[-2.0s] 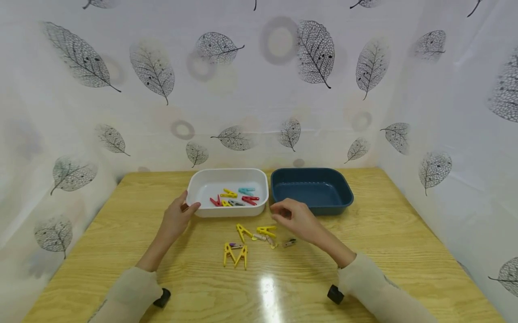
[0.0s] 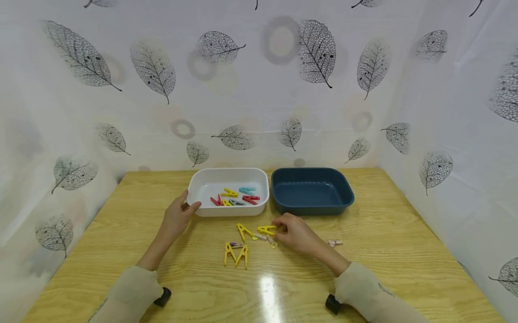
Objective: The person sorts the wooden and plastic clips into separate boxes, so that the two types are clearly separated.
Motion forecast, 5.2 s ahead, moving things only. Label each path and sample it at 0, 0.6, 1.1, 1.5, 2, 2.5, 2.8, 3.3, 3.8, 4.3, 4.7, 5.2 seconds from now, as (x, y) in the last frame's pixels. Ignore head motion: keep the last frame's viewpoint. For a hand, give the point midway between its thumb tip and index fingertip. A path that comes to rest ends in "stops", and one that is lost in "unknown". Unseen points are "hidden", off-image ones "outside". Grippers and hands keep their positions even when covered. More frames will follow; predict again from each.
yellow plastic clothespin: (266, 230) (266, 230) (269, 227) (269, 226) (265, 219) (259, 210) (253, 202) (244, 194) (239, 186) (229, 182) (219, 177) (215, 172)
right hand: (273, 231) (271, 232) (274, 229) (273, 228) (269, 224) (261, 213) (255, 207) (246, 198) (239, 190) (228, 185) (219, 178) (215, 175)

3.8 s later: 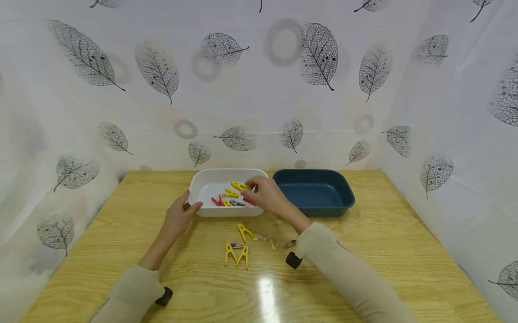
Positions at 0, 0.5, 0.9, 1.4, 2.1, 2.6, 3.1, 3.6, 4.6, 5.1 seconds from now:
yellow plastic clothespin: (240, 187) (230, 183) (221, 177) (217, 173) (224, 186) stops
right hand: (241, 190) (229, 186) (220, 179) (217, 175) (222, 179) (232, 187) (244, 205) (255, 219) (250, 231) (245, 232)

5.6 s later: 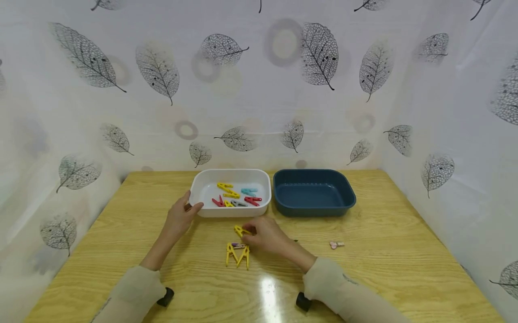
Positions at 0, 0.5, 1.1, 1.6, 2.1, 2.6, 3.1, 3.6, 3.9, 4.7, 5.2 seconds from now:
yellow plastic clothespin: (241, 231) (240, 231) (241, 232) (243, 229) (245, 219) (246, 204) (245, 190) (246, 179) (247, 175) (248, 171) (245, 171)
right hand: (242, 235) (241, 233) (242, 233) (244, 229) (246, 221) (246, 207) (245, 191) (247, 181) (247, 178) (247, 172) (244, 172)

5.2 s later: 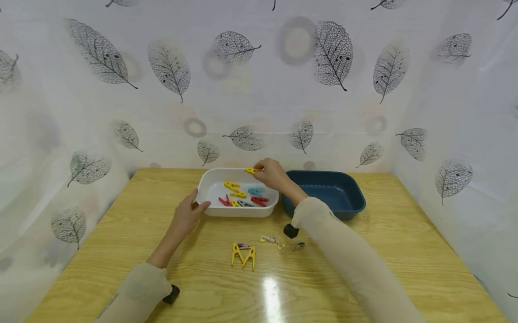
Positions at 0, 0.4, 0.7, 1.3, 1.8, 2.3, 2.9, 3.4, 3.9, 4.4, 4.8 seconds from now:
yellow plastic clothespin: (253, 170) (250, 169) (252, 186) stops
right hand: (252, 172) (249, 171) (251, 172) (253, 175) (256, 189) (263, 213) (266, 235) (261, 252) (254, 257) (246, 256) (244, 257)

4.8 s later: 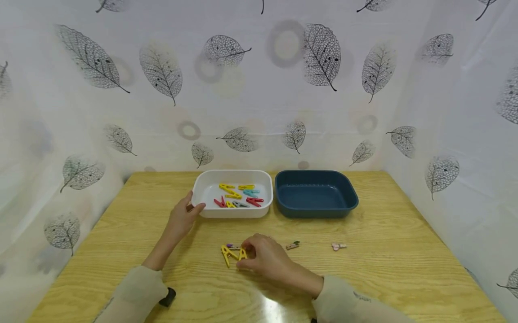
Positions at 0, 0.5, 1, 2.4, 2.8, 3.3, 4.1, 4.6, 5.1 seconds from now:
yellow plastic clothespin: (242, 256) (242, 257) (246, 254) (262, 243) (265, 223) (260, 203) (246, 188) (236, 181) (227, 177)
right hand: (239, 257) (237, 260) (246, 256) (262, 246) (265, 226) (258, 206) (243, 190) (232, 185) (222, 180)

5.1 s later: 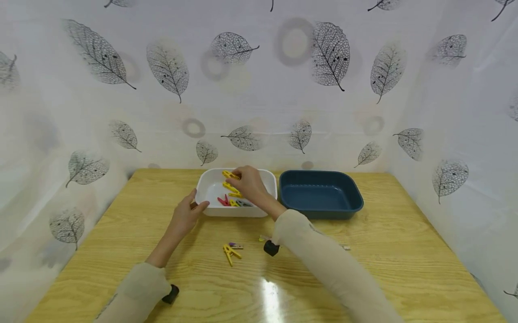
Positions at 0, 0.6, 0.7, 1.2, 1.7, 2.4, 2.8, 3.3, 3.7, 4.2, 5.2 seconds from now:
yellow plastic clothespin: (231, 176) (224, 175) (224, 175) (221, 192) stops
right hand: (227, 178) (220, 177) (220, 176) (219, 178) (225, 179) (233, 191) (238, 202) (241, 220) (243, 233) (242, 252) (234, 258)

